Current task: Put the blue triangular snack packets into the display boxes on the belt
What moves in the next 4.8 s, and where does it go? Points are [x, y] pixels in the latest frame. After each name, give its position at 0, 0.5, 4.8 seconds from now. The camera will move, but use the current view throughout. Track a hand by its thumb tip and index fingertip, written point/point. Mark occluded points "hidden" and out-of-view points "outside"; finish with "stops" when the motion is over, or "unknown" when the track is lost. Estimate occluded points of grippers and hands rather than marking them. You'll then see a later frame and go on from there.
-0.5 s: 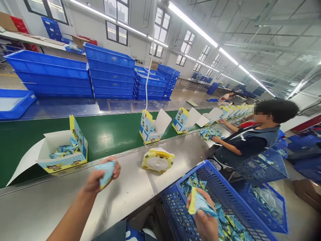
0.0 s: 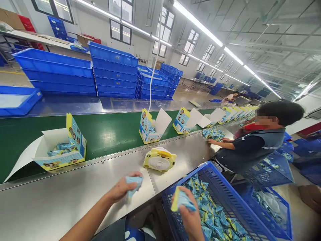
blue triangular snack packet: [133, 185] [140, 208] hidden
blue triangular snack packet: [182, 201] hidden outside
left hand: [136, 186]/[141, 177] [145, 197]/[144, 204] unknown
right hand: [181, 204]/[178, 188] [147, 229]/[148, 201] outside

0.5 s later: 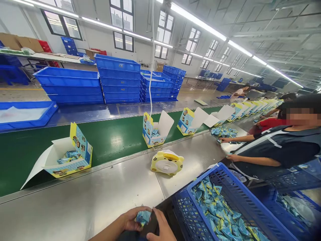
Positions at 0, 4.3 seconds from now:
right hand: [151, 240]/[152, 208] outside

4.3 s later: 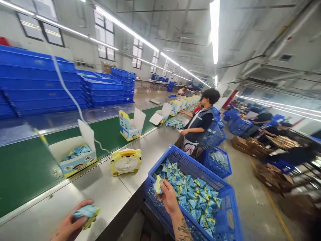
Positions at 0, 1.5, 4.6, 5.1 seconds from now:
blue triangular snack packet: [159, 185] [124, 177] hidden hidden
right hand: [155, 188]/[151, 187] [124, 180]/[122, 176] [212, 162]/[211, 160] unknown

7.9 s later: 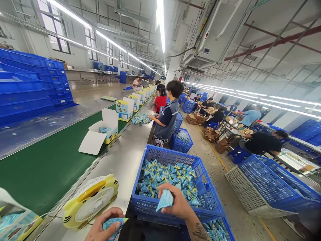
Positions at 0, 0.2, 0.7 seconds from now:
blue triangular snack packet: [114, 227] [70, 238] outside
blue triangular snack packet: [165, 200] [126, 211] outside
left hand: [110, 221]/[115, 217] [71, 240]/[82, 228] outside
right hand: [168, 209]/[163, 186] [120, 224]/[125, 199] outside/[76, 229]

